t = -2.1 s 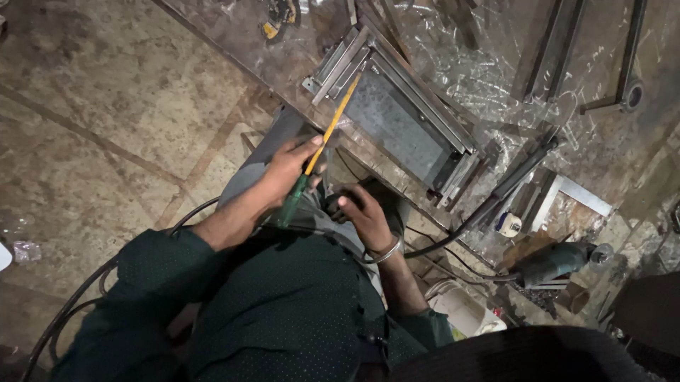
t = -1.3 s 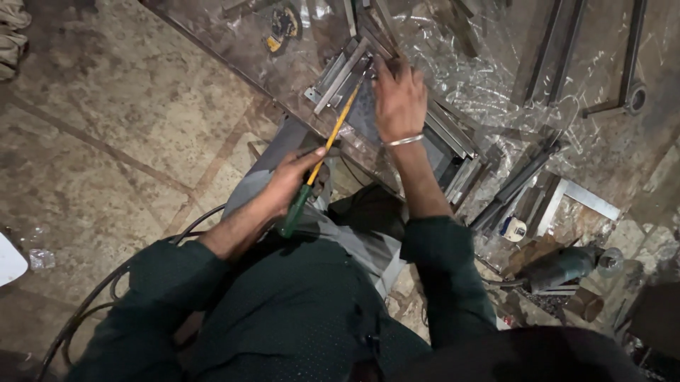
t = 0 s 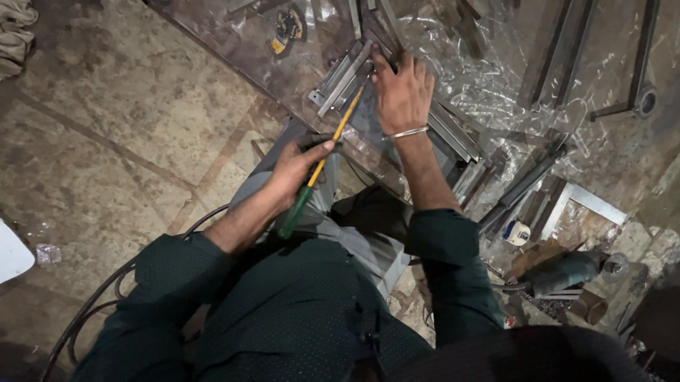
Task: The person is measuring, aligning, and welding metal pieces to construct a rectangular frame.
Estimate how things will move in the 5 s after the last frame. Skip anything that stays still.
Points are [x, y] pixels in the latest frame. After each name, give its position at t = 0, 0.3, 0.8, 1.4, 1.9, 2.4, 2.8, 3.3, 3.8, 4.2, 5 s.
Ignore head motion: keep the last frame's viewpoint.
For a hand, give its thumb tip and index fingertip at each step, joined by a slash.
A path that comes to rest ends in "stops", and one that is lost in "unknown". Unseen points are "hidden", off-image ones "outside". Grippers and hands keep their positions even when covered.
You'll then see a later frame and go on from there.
screwdriver with green handle and yellow shaft: [324, 157] [325, 158] [326, 157] [324, 158] [325, 158] [325, 156] [313, 168] [269, 106] [394, 110] [504, 86] [534, 79]
left hand: [330, 144]/[335, 146] [330, 144]/[336, 145] [331, 144]/[335, 142] [329, 145]/[333, 142] [329, 145]/[333, 143] [327, 142]/[329, 146] [313, 155]/[306, 157] [265, 99]/[262, 102] [381, 111]/[375, 100] [384, 109]/[372, 84] [326, 120]/[319, 112]
right hand: [377, 77]/[376, 45] [375, 76]/[377, 54] [376, 77]/[374, 49] [374, 78]/[377, 54] [373, 79]/[375, 52] [374, 79]/[375, 52] [372, 77]/[377, 53] [368, 81]/[371, 53] [398, 96]/[402, 83] [478, 129]/[477, 130] [359, 86]/[380, 50]

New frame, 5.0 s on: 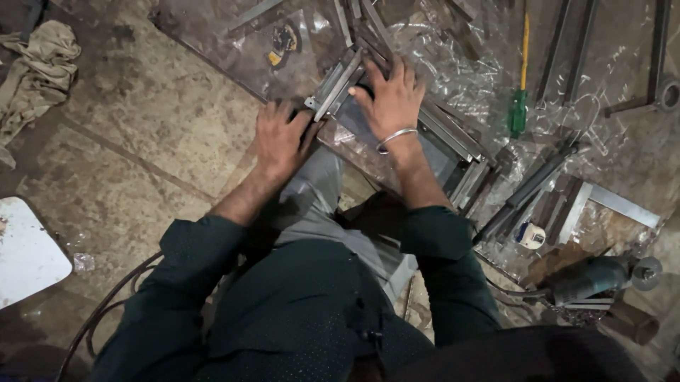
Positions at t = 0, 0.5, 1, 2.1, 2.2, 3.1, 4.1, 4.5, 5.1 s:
black MIG welding torch: [544, 174] [544, 174] [544, 174] [544, 174] [544, 174] [544, 174] [561, 145] [554, 157] [487, 174]
left hand: [318, 124]/[310, 116] [320, 125]/[307, 106] [354, 104]/[359, 80] [340, 97]/[343, 75] [334, 94]/[334, 78] [324, 91]/[340, 68] [333, 88]/[346, 67] stops
right hand: [350, 90]/[368, 53] [363, 79]/[373, 62] [377, 66]/[389, 57] [368, 81]/[372, 54] [363, 82]/[368, 51] [354, 86]/[362, 51] [519, 141]/[542, 140] [524, 168]/[556, 167] [506, 174]/[488, 190]

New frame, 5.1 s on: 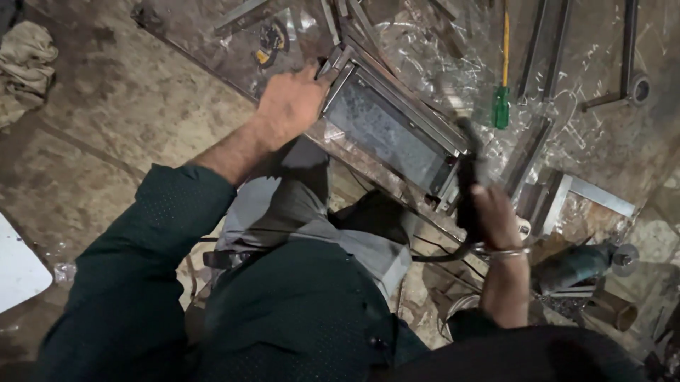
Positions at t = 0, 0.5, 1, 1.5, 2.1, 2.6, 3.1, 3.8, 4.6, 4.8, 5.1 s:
black MIG welding torch: [469, 172] [394, 116] [386, 112] [382, 114] [377, 114] [396, 121] [541, 146] [505, 149] stops
left hand: [317, 94]/[330, 72] [318, 97]/[325, 87] [310, 106]/[316, 91] [313, 105]/[323, 89] [308, 119]/[305, 108] [308, 125]/[294, 88] [311, 124]/[305, 99] [315, 130]/[306, 101] [311, 123]/[303, 98] [311, 127]/[310, 97] [316, 127]/[312, 94]
right hand: [487, 172]/[471, 188] [409, 135]/[413, 156] [403, 135]/[406, 151] [400, 135]/[404, 154] [401, 132]/[411, 152] [434, 142]/[432, 143] [544, 148]/[541, 156] [458, 159]/[499, 150] [302, 60]/[310, 44] [296, 48]/[289, 26] [302, 38]/[291, 23]

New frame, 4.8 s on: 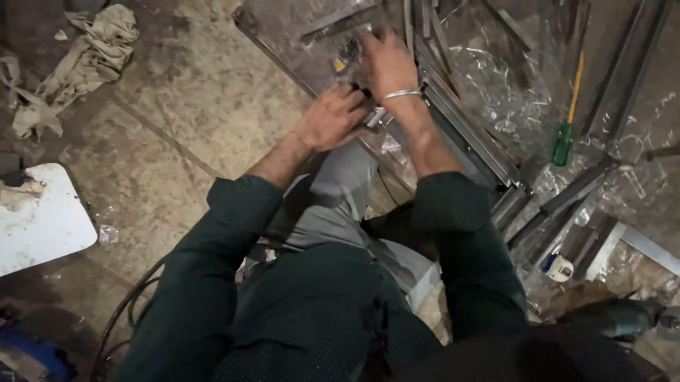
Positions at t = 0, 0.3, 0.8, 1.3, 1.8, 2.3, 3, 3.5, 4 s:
black MIG welding torch: [575, 191] [575, 191] [575, 191] [575, 191] [575, 191] [577, 183] [444, 173] [430, 162] [428, 163]
left hand: [365, 136]/[370, 107] [370, 136]/[372, 104] [373, 133]/[375, 97] [370, 131]/[365, 102] [374, 126]/[365, 87] [405, 187]/[407, 163] [441, 178]/[435, 173] [439, 178]/[423, 190] [439, 176]/[439, 174]
right hand: [365, 58]/[363, 36] [374, 50]/[366, 34] [408, 104]/[407, 92] [402, 103]/[395, 96] [490, 126]/[513, 113] [556, 181]/[589, 194] [467, 190]/[461, 192] [453, 185]/[449, 200] [451, 183]/[444, 195]

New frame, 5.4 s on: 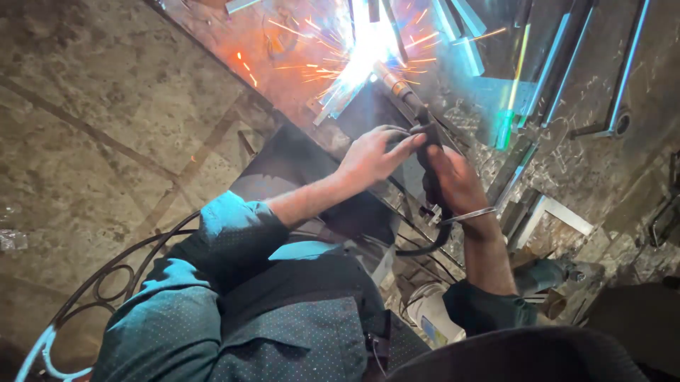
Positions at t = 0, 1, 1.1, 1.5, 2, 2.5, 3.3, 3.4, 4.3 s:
black MIG welding torch: [426, 126] [426, 127] [426, 126] [428, 129] [432, 135] [478, 208] [466, 220] stops
left hand: [419, 141]/[411, 139] [418, 141]/[411, 142] [418, 141]/[409, 143] [418, 143]/[410, 142] [421, 145]/[409, 146] [454, 233]/[442, 210] [451, 262]/[468, 215] stops
right hand: [435, 146]/[422, 161] [434, 146]/[423, 164] [433, 146]/[422, 163] [434, 146]/[421, 163] [436, 153]/[425, 167] [474, 230]/[456, 235] [463, 238]/[446, 242] [464, 238]/[446, 241] [461, 238]/[442, 233]

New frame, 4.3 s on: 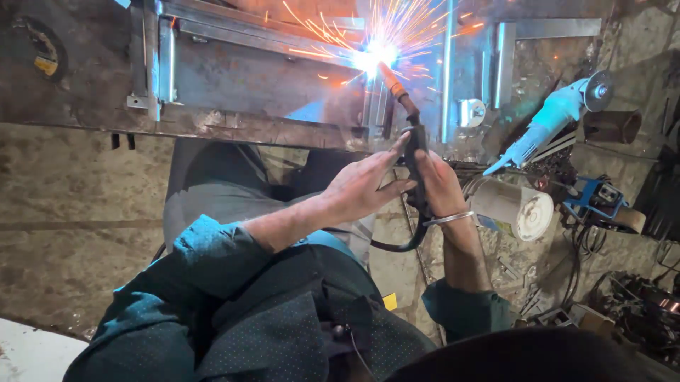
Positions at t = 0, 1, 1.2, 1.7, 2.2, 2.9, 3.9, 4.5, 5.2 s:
black MIG welding torch: [416, 131] [417, 130] [417, 131] [414, 131] [415, 132] [422, 133] [428, 216] [419, 196] hidden
left hand: [410, 187]/[402, 129] [408, 185]/[402, 127] [409, 184]/[404, 126] [409, 185]/[400, 128] [408, 187]/[400, 131] [401, 193]/[402, 142] [351, 147]/[350, 129] [346, 151]/[342, 132] [182, 133]/[150, 115]
right hand: [422, 153]/[407, 155] [421, 151]/[405, 153] [422, 152]/[407, 154] [420, 151]/[405, 158] [421, 152]/[404, 156] [433, 157]/[421, 168] [427, 227]/[420, 235] [414, 207]/[412, 209] [377, 136]/[389, 127]

